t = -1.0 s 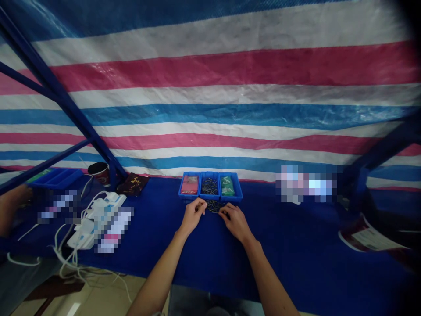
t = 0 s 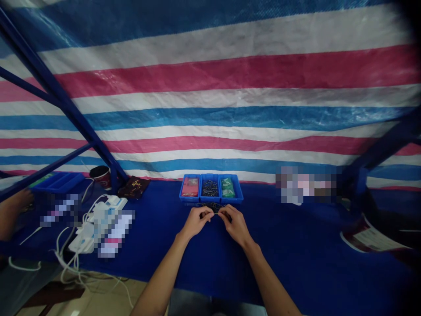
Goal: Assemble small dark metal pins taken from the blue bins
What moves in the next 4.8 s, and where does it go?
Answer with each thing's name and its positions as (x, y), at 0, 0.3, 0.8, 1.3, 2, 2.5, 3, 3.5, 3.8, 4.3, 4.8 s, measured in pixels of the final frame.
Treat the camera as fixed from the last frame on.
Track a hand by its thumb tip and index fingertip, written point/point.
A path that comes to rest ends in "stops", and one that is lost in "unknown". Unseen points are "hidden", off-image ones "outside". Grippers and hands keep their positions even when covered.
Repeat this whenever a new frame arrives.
right hand: (220, 212)/(219, 216) (218, 213)/(217, 215) (226, 209)/(226, 222) (219, 213)/(218, 217) (218, 213)/(213, 211) (219, 212)/(214, 213) (217, 214)/(211, 212) (217, 215)/(213, 219) (215, 214)/(214, 222) stops

